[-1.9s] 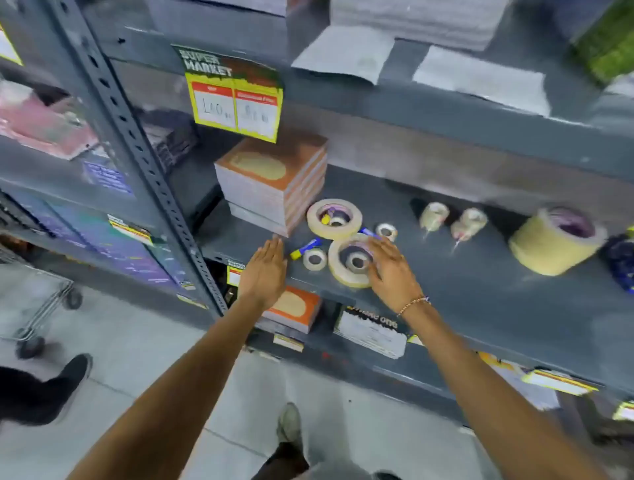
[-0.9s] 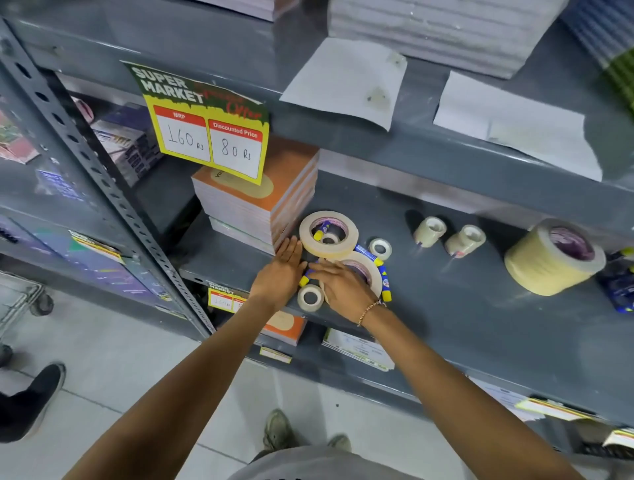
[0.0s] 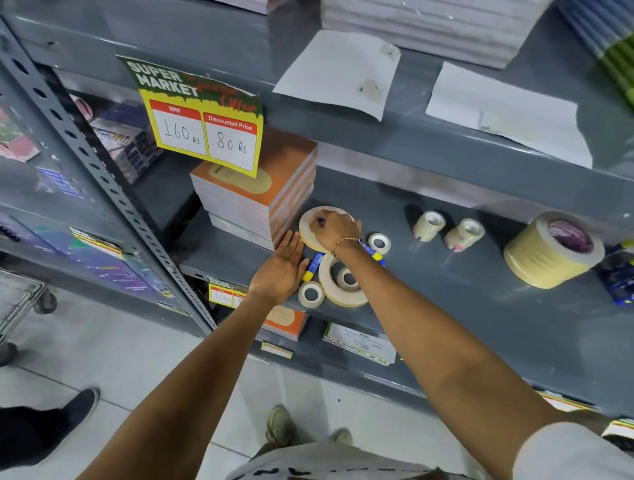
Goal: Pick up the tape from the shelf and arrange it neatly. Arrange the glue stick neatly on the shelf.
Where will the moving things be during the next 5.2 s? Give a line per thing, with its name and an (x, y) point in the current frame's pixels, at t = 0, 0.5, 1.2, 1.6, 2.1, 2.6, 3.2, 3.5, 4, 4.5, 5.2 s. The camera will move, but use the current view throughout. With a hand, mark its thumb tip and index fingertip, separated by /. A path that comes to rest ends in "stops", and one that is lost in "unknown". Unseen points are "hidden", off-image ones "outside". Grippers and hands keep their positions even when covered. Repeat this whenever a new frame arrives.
large masking tape roll: (323, 228) (323, 228) (327, 225) (346, 269) (349, 269) (371, 246) (544, 306) stops
large masking tape roll: (345, 281) (345, 281) (345, 281) (345, 281) (345, 278) (363, 255) (537, 313) stops
small white tape roll: (311, 294) (311, 294) (311, 294) (311, 294) (311, 294) (311, 294) (311, 294) (311, 294) (335, 272) (340, 273) hidden
blue and yellow glue stick: (369, 236) (418, 255) (424, 271) stops
right hand: (317, 215)/(316, 220) (418, 267)/(427, 255) (332, 249)/(326, 229) (342, 304)/(339, 283) (344, 300)/(349, 274) (354, 283)/(365, 260) (509, 321)/(535, 308) (353, 292)/(361, 284) (332, 282)/(340, 257) (341, 279)/(345, 265) (378, 228)/(387, 222)

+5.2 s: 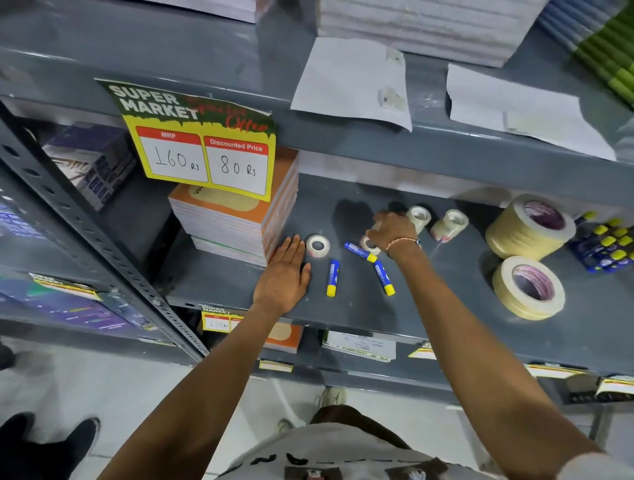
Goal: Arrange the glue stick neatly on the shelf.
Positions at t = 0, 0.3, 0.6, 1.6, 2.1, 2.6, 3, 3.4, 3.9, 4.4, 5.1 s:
small white tape roll: hidden hidden hidden (356, 226) (415, 245) (470, 263) stops
small white tape roll: (369, 244) hidden hidden hidden hidden (462, 268) stops
small white tape roll: (318, 245) (318, 245) (318, 245) (352, 232) (407, 252) (457, 271) stops
blue and yellow glue stick: (418, 266) (418, 266) (418, 266) (418, 266) (418, 266) (418, 266) (418, 266) (420, 263) (494, 274) (569, 286) (566, 283)
blue and yellow glue stick: (361, 252) (361, 252) (361, 252) (361, 252) (361, 252) (363, 239) (425, 254) (421, 257) (605, 263) (583, 281) (577, 290)
left hand: (307, 262)/(299, 238) (308, 262)/(300, 238) (308, 262)/(299, 238) (310, 258)/(300, 236) (324, 257)/(307, 230) (324, 257)/(307, 231) (324, 257)/(307, 230) (325, 256)/(308, 231) (372, 260)/(356, 239) stops
right hand: (370, 230)/(377, 222) (354, 234)/(373, 229) (360, 240)/(370, 233) (349, 241)/(348, 229) (446, 268)/(456, 254) (364, 244)/(367, 237) (423, 259)/(433, 262) (432, 275)/(431, 270) (605, 269)/(590, 269) (568, 287)/(569, 296) (583, 250)/(577, 250)

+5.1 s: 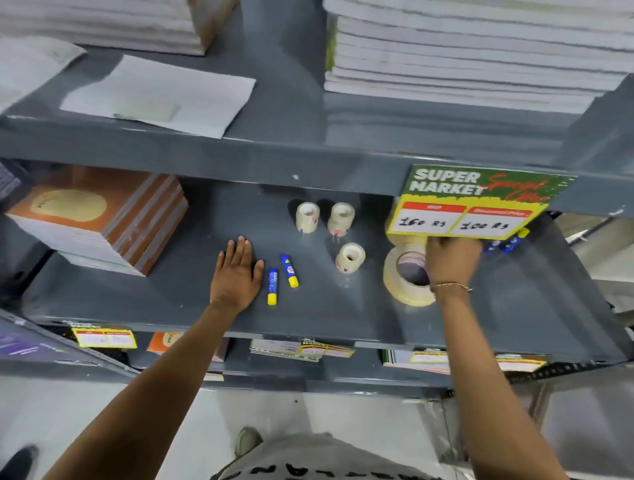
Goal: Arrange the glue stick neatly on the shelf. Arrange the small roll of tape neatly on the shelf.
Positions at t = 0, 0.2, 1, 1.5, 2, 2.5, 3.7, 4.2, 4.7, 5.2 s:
small white tape roll: (352, 254) (352, 254) (352, 254) (352, 254) (352, 254) (352, 254) (337, 210) (339, 207) (342, 203) (347, 205)
small white tape roll: (350, 257) (350, 257) (350, 257) (350, 257) (350, 257) (350, 257) (335, 216) (337, 213) (339, 210) (344, 211)
small white tape roll: (349, 261) (349, 261) (349, 261) (349, 261) (349, 261) (349, 261) (349, 261) (349, 261) (349, 261) (330, 252)
small white tape roll: (347, 264) (347, 264) (347, 264) (347, 264) (347, 264) (347, 264) (347, 264) (347, 264) (347, 264) (329, 257)
blue and yellow glue stick: (272, 286) (272, 286) (281, 269) (486, 268) (473, 281) hidden (472, 281) stops
blue and yellow glue stick: (289, 271) (289, 271) (289, 268) (474, 275) (463, 277) stops
left hand: (259, 261)/(245, 239) (258, 265)/(245, 241) (269, 258)/(254, 238) (283, 261)/(258, 239) stops
right hand: (436, 231)/(438, 233) (294, 250)/(299, 249) (288, 274)/(293, 270) (469, 270)/(479, 283) (461, 274)/(467, 280) (432, 250)/(428, 251) (335, 229)/(340, 224) unknown

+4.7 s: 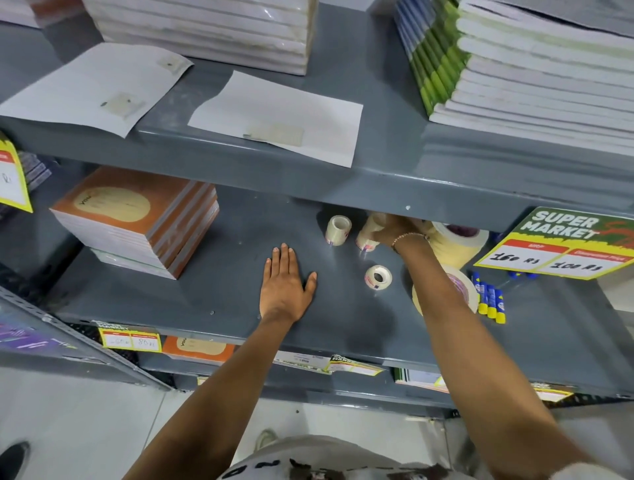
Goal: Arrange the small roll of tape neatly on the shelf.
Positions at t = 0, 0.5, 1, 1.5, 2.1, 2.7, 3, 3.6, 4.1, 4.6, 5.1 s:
large masking tape roll: (451, 290) (451, 290) (451, 290) (451, 290) (451, 290) (448, 294) (452, 297) (472, 279) (468, 227) (459, 227) (465, 240)
large masking tape roll: (447, 296) (447, 296) (447, 296) (447, 296) (447, 296) (442, 301) (445, 303) (459, 285) (459, 238) (451, 238) (456, 248)
small white tape roll: (378, 277) (362, 267) (336, 217) (335, 221) (342, 220) stops
small white tape roll: (375, 280) (359, 272) (335, 224) (334, 227) (340, 225) stops
left hand: (313, 271)/(289, 246) (313, 272)/(289, 247) (287, 260)/(266, 237) (288, 260)/(266, 236) (290, 260)/(265, 237) (394, 300)/(373, 271) (394, 300)/(374, 271) (394, 302)/(374, 271) (398, 302)/(375, 271) (403, 304)/(375, 270) (433, 294)/(407, 264)
right hand: (364, 243)/(374, 234) (360, 275)/(361, 267) (333, 239)/(329, 230) (334, 230)/(333, 222) (321, 243)/(323, 239) (435, 317)/(441, 293) (445, 320)/(443, 295) (468, 314)/(467, 293) (468, 244)/(466, 218) (459, 243)/(460, 216) (534, 296)/(529, 297)

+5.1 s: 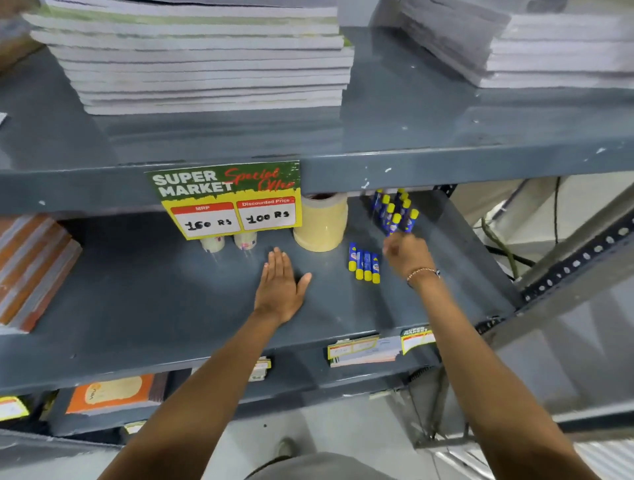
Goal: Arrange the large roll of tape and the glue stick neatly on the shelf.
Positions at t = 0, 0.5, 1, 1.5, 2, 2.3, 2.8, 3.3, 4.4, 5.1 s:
blue and yellow glue stick: (375, 268) (378, 265) (409, 248) (421, 235) stops
blue and yellow glue stick: (360, 264) (360, 264) (360, 264) (360, 264) (360, 264) (360, 264) (360, 264) (360, 264) (346, 261) (432, 249)
blue and yellow glue stick: (368, 266) (368, 266) (368, 266) (368, 266) (368, 266) (353, 266) (362, 267) (401, 243) stops
left hand: (305, 274)/(280, 251) (327, 271)/(300, 254) stops
right hand: (391, 250)/(390, 252) (382, 275)/(388, 282) (415, 252)/(417, 251) (416, 246)/(418, 250) (398, 258)/(401, 258) (365, 263)/(346, 262) (368, 270)/(354, 265) (395, 246)/(401, 249) (366, 265)/(342, 255) (426, 255)/(434, 254)

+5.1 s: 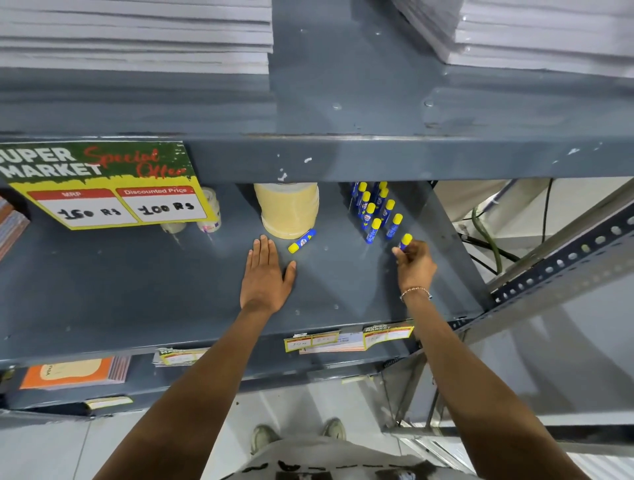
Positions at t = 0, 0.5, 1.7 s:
blue and yellow glue stick: (302, 240) (302, 240) (383, 245)
right hand: (398, 249)/(407, 248) (393, 262)/(398, 261) (373, 250)/(379, 260)

